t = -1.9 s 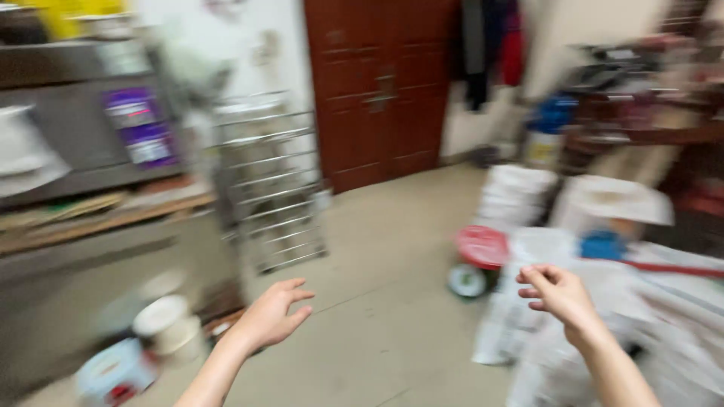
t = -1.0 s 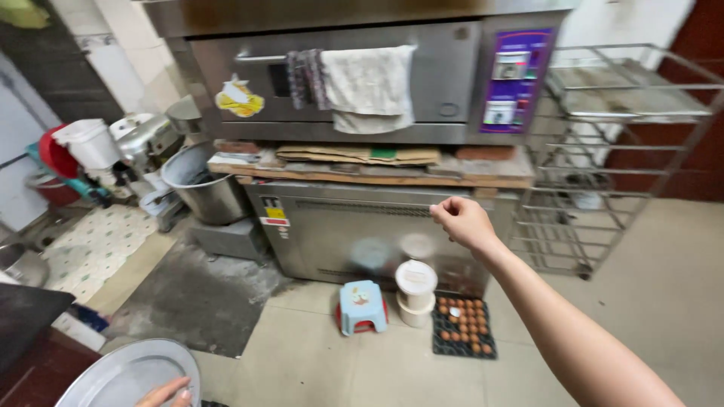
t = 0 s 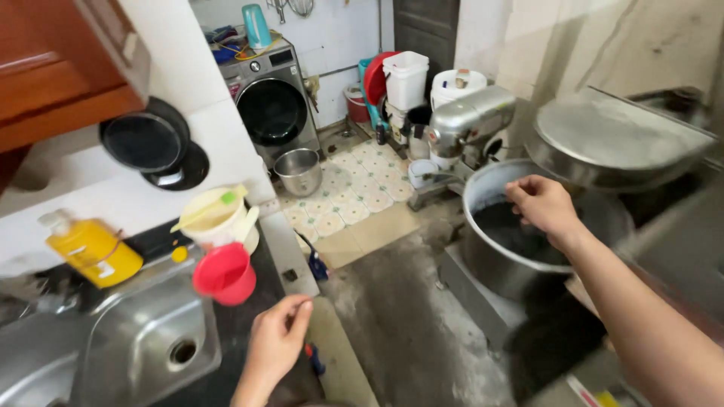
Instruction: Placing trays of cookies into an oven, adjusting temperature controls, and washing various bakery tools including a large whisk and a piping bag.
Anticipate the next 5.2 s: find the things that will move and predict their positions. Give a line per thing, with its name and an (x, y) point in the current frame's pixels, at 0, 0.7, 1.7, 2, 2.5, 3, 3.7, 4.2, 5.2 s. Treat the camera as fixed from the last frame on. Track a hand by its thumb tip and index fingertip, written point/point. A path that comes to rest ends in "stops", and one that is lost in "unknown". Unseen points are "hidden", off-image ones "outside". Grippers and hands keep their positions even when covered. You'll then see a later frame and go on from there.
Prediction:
clear plastic piping bag with metal nozzle: hidden hidden hidden hidden hidden hidden (320, 128) (314, 112) (308, 127)
left hand: (306, 312)/(308, 307) (288, 154)/(288, 156) (265, 128)/(263, 133) (278, 105)/(277, 106) (306, 96)/(305, 97) (315, 154)/(314, 158) (312, 152)/(312, 153) (293, 90)/(284, 89) (290, 83)/(286, 88)
right hand: (513, 190)/(511, 196) (385, 71)/(384, 75) (319, 94)/(318, 96) (320, 82)/(320, 85) (334, 73)/(333, 75) (330, 101)/(330, 104) (320, 128)/(315, 131) (312, 105)/(314, 113) (309, 122)/(307, 130)

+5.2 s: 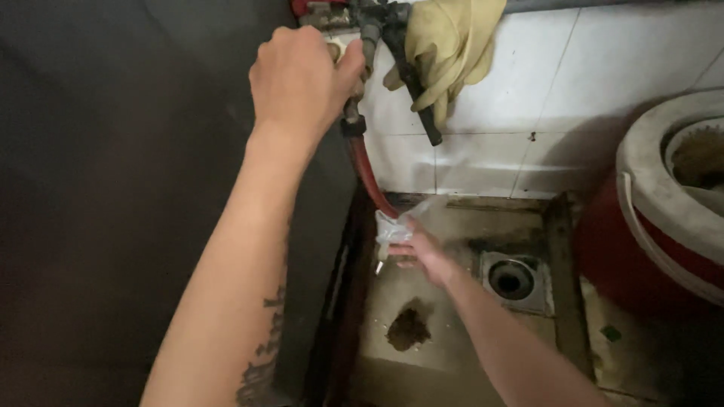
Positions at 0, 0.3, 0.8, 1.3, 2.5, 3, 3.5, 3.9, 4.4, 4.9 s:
clear plastic piping bag with metal nozzle: (399, 227) (398, 223) (405, 223) (394, 231) (414, 218) (431, 212) (412, 221) (418, 212) (409, 230) (399, 236)
white tap knob with yellow cap: (337, 50) (319, 58) (326, 46) stops
left hand: (350, 46)/(314, 71) (335, 69)/(297, 58) (388, 239)/(379, 234) (358, 208)/(366, 215) (405, 221)/(404, 220) (417, 223)/(419, 216) (411, 227)/(404, 248) (418, 261)/(402, 248) (414, 231)/(407, 222) (393, 230)/(385, 221)
right hand: (410, 218)/(395, 229) (404, 218)/(388, 223) (404, 223)/(399, 224) (405, 225)/(405, 234) (391, 237)/(389, 239) (403, 224)/(393, 223) (403, 221)/(408, 227) (418, 219)/(401, 229) (420, 221)/(399, 227) (404, 225)/(393, 229)

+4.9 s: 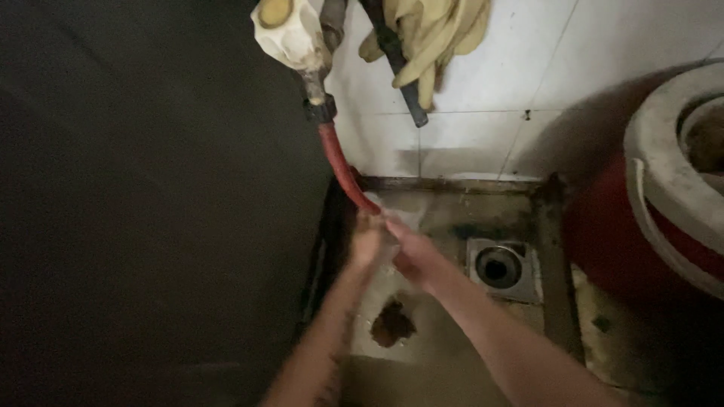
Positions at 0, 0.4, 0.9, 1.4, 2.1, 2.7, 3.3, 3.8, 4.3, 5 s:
clear plastic piping bag with metal nozzle: (391, 224) (390, 219) (386, 213) (404, 201) (457, 208) (451, 214) (440, 224) (454, 192) (459, 200) (430, 198)
left hand: (385, 218)/(376, 208) (355, 234)/(351, 218) (338, 147)/(292, 112) (311, 101)/(254, 46) (446, 213)/(440, 229) (439, 220)/(451, 241) (426, 203)/(452, 218) (436, 220)/(474, 227) (449, 221)/(445, 230) (449, 198)/(460, 224)
right hand: (396, 214)/(385, 217) (414, 208)/(413, 208) (402, 195)/(401, 199) (431, 182)/(413, 185) (438, 234)/(427, 232) (445, 235)/(421, 240) (480, 216)/(463, 227) (463, 237)/(446, 232) (456, 233)/(427, 245) (458, 237)/(447, 229)

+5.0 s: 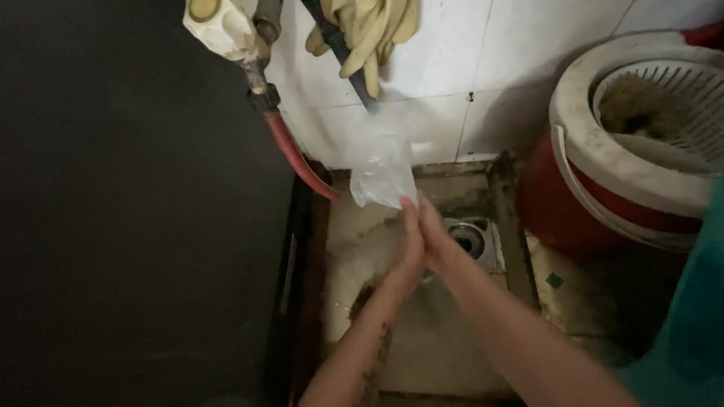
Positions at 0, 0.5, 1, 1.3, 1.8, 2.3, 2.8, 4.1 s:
clear plastic piping bag with metal nozzle: (386, 179) (396, 193) (423, 173) (413, 180) (408, 214) (375, 227) (377, 229) (384, 217)
left hand: (399, 177)/(418, 200) (388, 178)/(386, 194) (406, 174)/(417, 196) (408, 184)/(408, 206) (418, 231)/(381, 202) (342, 189)/(353, 206) (332, 190)/(342, 205) (332, 187)/(345, 205)
right hand: (415, 213)/(406, 207) (401, 213)/(414, 212) (405, 202)/(412, 205) (407, 208)/(411, 212) (403, 199)/(402, 216) (424, 241)/(435, 238) (445, 237)/(455, 241) (457, 222)/(457, 211)

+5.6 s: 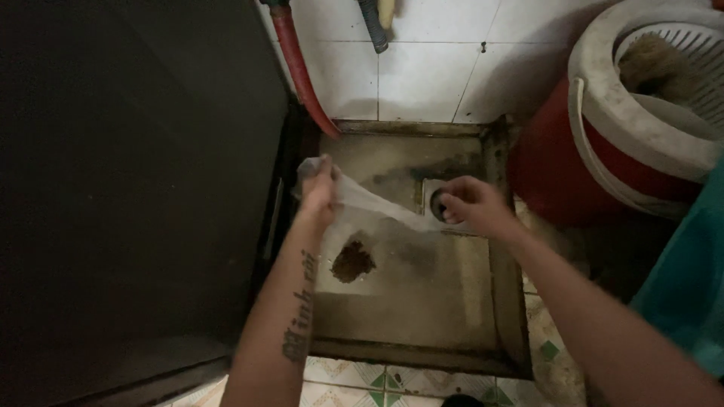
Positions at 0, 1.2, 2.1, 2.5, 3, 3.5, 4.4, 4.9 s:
clear plastic piping bag with metal nozzle: (360, 198) (387, 217) (350, 241) (357, 235) (420, 213) (424, 138) (443, 184) (434, 158)
left hand: (329, 156)/(326, 168) (357, 207)/(346, 208) (318, 232)/(315, 238) (319, 233)/(318, 237) (420, 145)/(419, 139) (399, 140)/(369, 134) (404, 138)/(380, 139) (410, 177)/(390, 178)
right hand: (445, 199)/(447, 193) (454, 187)/(458, 188) (397, 203)/(402, 208) (411, 209)/(406, 201) (424, 232)/(410, 250) (427, 163)/(392, 181) (436, 145)/(394, 174) (437, 134)/(423, 171)

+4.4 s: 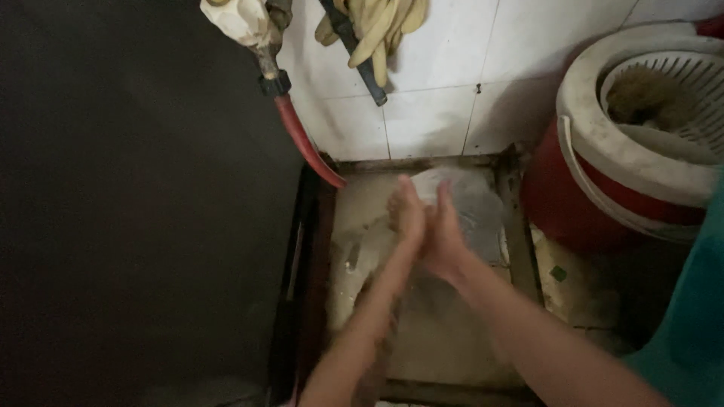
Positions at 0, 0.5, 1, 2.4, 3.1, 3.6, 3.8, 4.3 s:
clear plastic piping bag with metal nozzle: (458, 209) (448, 185) (451, 173) (390, 208) (358, 210) (367, 208) (375, 201) (354, 205)
white tap knob with yellow cap: (235, 15) (235, 15) (235, 15) (235, 15) outside (262, 6) stops
left hand: (417, 168)/(396, 168) (426, 204)/(407, 204) (395, 215)/(396, 223) (336, 182)/(306, 170) outside (353, 192)/(351, 170) (352, 181)/(355, 185) (374, 211)/(368, 213)
right hand: (448, 174)/(410, 201) (448, 165)/(439, 196) (470, 166)/(456, 176) (400, 163)/(413, 175) (367, 168)/(369, 175) (356, 169)/(363, 172) (392, 161)/(388, 168) (372, 175)/(374, 181)

